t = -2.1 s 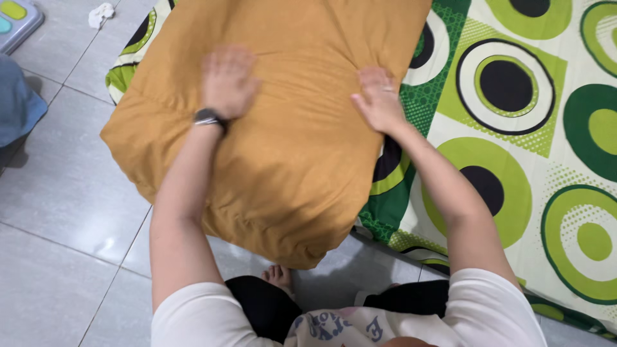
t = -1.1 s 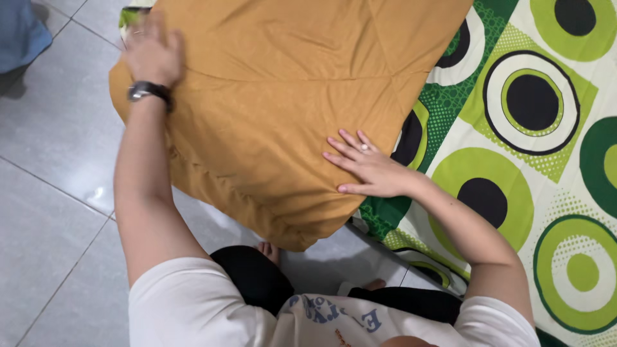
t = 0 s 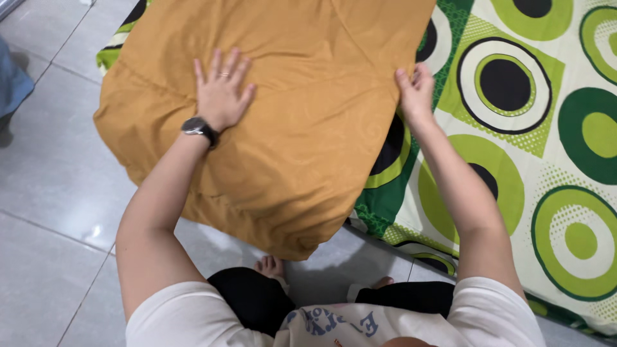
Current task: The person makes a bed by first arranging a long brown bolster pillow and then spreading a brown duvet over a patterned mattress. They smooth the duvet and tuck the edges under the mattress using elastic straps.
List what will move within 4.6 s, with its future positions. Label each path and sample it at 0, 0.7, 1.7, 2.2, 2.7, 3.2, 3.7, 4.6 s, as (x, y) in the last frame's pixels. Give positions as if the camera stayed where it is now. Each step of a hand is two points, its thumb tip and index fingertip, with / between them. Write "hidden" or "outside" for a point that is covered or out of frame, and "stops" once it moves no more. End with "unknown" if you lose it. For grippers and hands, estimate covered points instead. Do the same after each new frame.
brown duvet: (265, 106) (240, 100) (234, 109) (235, 110) (232, 111) (237, 109) (233, 113) (225, 109)
left hand: (252, 83)/(245, 54) (301, 124)/(289, 89) (278, 73)/(276, 43) (277, 77)/(278, 47) (279, 79)/(303, 55) (329, 125)/(326, 93) (272, 78)/(265, 62) (277, 82)/(272, 65)
right hand: (400, 71)/(401, 71) (368, 97)/(377, 99) (357, 93)/(362, 90) (386, 66)/(387, 68) (366, 111)/(362, 96) (372, 119)/(379, 111) (380, 118)/(388, 113) (348, 121)/(350, 119)

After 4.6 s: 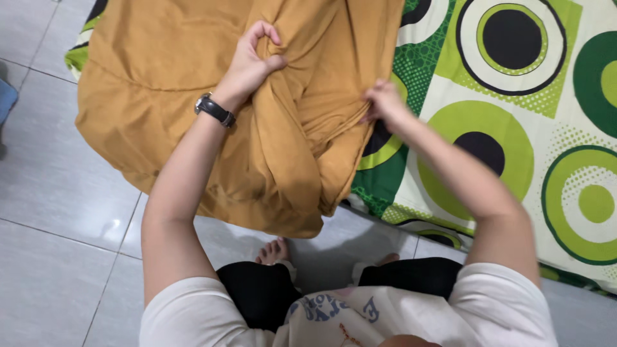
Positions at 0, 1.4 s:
left hand: (285, 63)/(277, 46) (361, 158)/(374, 137)
right hand: (365, 94)/(368, 91) (358, 150)/(357, 151)

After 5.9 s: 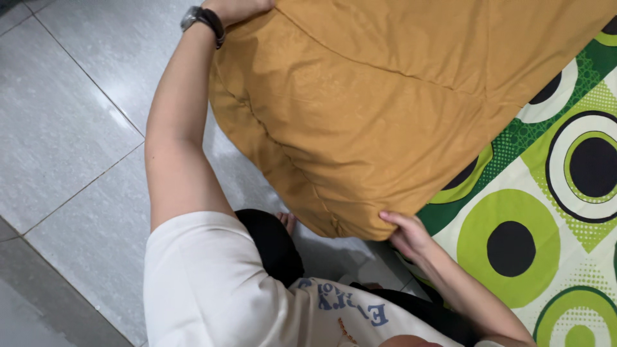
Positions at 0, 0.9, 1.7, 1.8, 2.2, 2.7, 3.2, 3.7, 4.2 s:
brown duvet: (381, 92) (370, 87) (350, 83) (346, 77) (342, 86) stops
left hand: (271, 2)/outside (235, 2)/outside outside outside outside outside outside outside outside/(205, 10)
right hand: (386, 213)/(379, 201) (428, 190)/(418, 179) (489, 83)/(473, 83) (483, 84)/(481, 84) (472, 76)/(522, 53) (423, 69)/(449, 45) (415, 74)/(442, 51) (413, 78)/(439, 52) (423, 105)/(440, 88)

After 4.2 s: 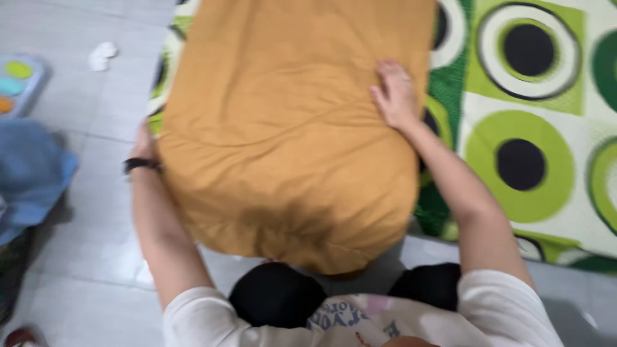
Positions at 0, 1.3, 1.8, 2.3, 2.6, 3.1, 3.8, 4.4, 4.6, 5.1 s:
mattress with green circle-patterned sheet: (525, 120) (525, 120) (525, 120) (574, 207) (572, 205) (545, 195) (534, 181) (499, 179) (494, 187) (541, 169)
left hand: (143, 116)/(163, 119) (148, 119)/(149, 118) (436, 214)/(438, 198) (406, 227)/(402, 229) (412, 222)/(406, 222) (391, 227)/(390, 223) (440, 230)/(454, 226) (451, 232)/(482, 212) (452, 235)/(484, 215) (455, 237)/(486, 234)
right hand: (372, 90)/(377, 69) (427, 152)/(443, 129) (521, 207)/(537, 203) (509, 248)/(490, 241) (519, 254)/(501, 239) (499, 251)/(477, 246) (523, 261)/(511, 261) (555, 262)/(544, 264) (552, 268)/(543, 271) (470, 154)/(488, 135)

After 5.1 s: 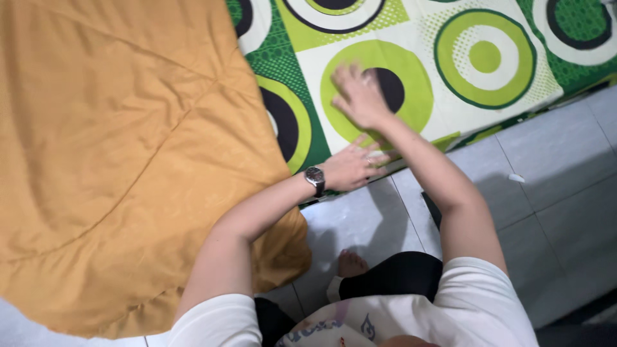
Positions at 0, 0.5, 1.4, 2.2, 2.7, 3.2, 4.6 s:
mattress with green circle-patterned sheet: (415, 77) (414, 49) (432, 20) outside stops
left hand: (364, 187)/(387, 171) (342, 139)/(346, 114) (328, 156)/(324, 158) (211, 54)/(186, 5) (99, 67)/(61, 40) (96, 139)/(63, 118) unknown
right hand: (349, 94)/(354, 67) (488, 91)/(471, 98) (408, 128)/(394, 133) (430, 75)/(470, 57) (185, 97)/(171, 51) (182, 158)/(172, 117) unknown

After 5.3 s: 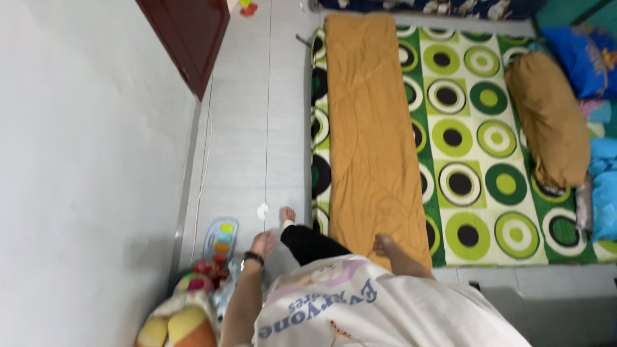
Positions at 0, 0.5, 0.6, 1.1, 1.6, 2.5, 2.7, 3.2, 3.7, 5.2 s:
mattress with green circle-patterned sheet: (458, 145) (458, 145) (458, 145) (458, 145) (458, 145) (458, 145) (458, 145) (458, 145) (377, 73) (377, 84)
left hand: (271, 224)/(274, 225) (267, 151)/(269, 155) (266, 140)/(269, 144) (261, 86)/(263, 93) (281, 58)/(279, 61) (278, 30)/(276, 32) (287, 33)/(285, 37) (298, 72)/(304, 73) (310, 98)/(312, 94) (305, 97)/(306, 103)
right hand: (367, 226)/(365, 232) (341, 144)/(340, 150) (335, 125)/(335, 131) (307, 104)/(304, 110) (297, 79)/(293, 84) (303, 62)/(301, 62) (303, 62)/(302, 60) (309, 81)/(307, 83) (307, 117)/(310, 120) (314, 122)/(314, 123)

